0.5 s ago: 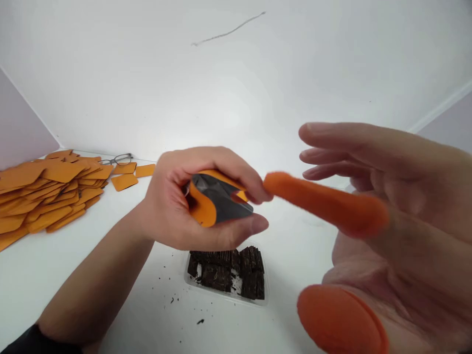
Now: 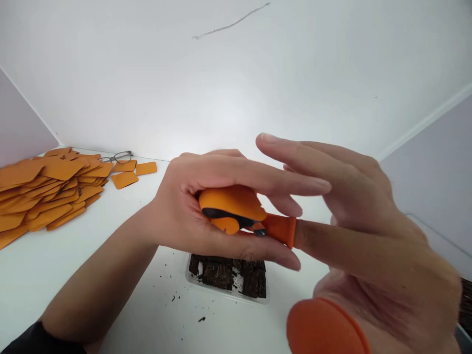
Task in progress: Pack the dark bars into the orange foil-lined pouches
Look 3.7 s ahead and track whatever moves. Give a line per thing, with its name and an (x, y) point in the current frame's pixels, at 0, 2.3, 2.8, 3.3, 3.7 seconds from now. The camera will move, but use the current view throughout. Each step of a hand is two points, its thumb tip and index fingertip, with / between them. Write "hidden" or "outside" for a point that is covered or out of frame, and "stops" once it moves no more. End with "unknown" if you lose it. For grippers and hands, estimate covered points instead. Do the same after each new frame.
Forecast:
orange foil-lined pouch: (232, 208) (223, 212) (234, 204) (248, 195) (254, 200)
left hand: (300, 262)/(328, 216) (297, 266)/(290, 236) (301, 242)/(299, 207) (269, 213)/(292, 163) (253, 197)/(292, 190)

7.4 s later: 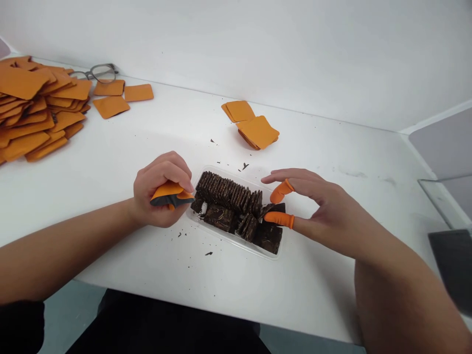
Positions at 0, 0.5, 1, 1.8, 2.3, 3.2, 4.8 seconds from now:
orange foil-lined pouch: (172, 195) (179, 188) (179, 184) (191, 166) (182, 166) (183, 166) (137, 66)
flat dark bar: (271, 209) (280, 206) (261, 193) (204, 153) (192, 163) (188, 159) hidden
left hand: (191, 190)/(188, 196) (192, 188)/(192, 181) (194, 184)/(185, 165) (215, 170)/(185, 133) (215, 172)/(187, 136) (207, 176)/(190, 138) (97, 69)/(122, 93)
right hand: (268, 216)/(278, 207) (286, 208)/(297, 207) unknown

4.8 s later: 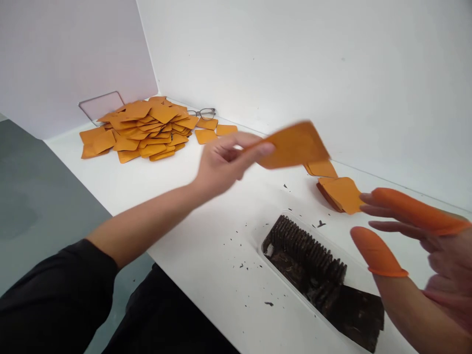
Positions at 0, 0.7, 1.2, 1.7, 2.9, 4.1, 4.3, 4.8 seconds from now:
orange foil-lined pouch: (294, 147) (146, 108) hidden hidden hidden hidden hidden hidden
small stack of orange pouches: (341, 194) (341, 194) (341, 194) (335, 190) (324, 194) (388, 208) stops
left hand: (271, 145)/(259, 152) (162, 109)/(151, 109) (281, 193)/(270, 162) (302, 213)/(298, 176) (292, 187)/(309, 185) unknown

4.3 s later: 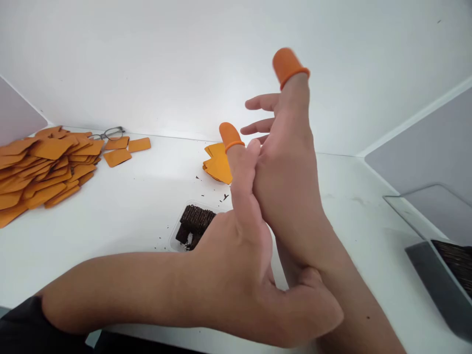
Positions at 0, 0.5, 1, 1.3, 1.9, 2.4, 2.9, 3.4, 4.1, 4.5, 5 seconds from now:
orange foil-lined pouch: hidden hidden hidden hidden hidden hidden hidden hidden (223, 175) (227, 170) (248, 148)
small stack of orange pouches: (218, 168) (218, 168) (218, 168) (218, 168) (218, 168) (218, 168) (218, 168) (218, 168) (221, 180) (220, 177) (217, 162)
right hand: (244, 138)/(266, 68) (242, 131)/(284, 60) (230, 147)/(266, 78) (228, 140)/(267, 73) (222, 147)/(238, 92) (220, 150)/(241, 96) (218, 155)/(226, 109) (264, 114)/(277, 128) (222, 170)/(229, 164) (231, 167)/(237, 166) (249, 146)/(256, 156)

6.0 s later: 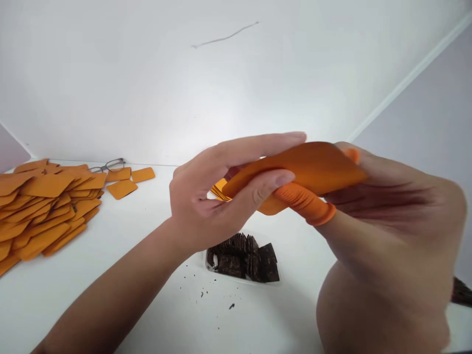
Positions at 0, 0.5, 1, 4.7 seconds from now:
orange foil-lined pouch: (299, 174) (369, 258) (381, 170) (289, 207)
right hand: (270, 194)/(289, 172) (331, 219)/(396, 252) (344, 206)/(383, 208) (327, 207)/(310, 213)

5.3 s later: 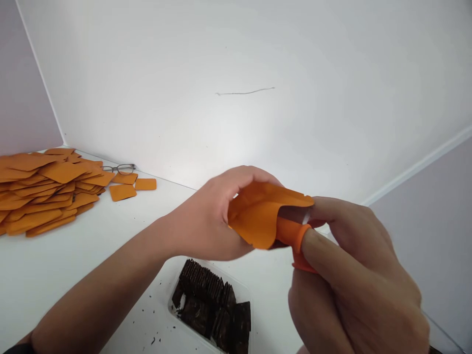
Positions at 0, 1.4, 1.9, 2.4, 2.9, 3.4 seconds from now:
orange foil-lined pouch: (265, 214) (263, 213) (290, 290) (210, 313) (161, 326) (162, 317)
left hand: (269, 237)/(284, 198) (255, 214)/(268, 214) (279, 280)/(301, 289) (212, 338)/(234, 336) (170, 331)/(178, 325) (167, 320)/(175, 314)

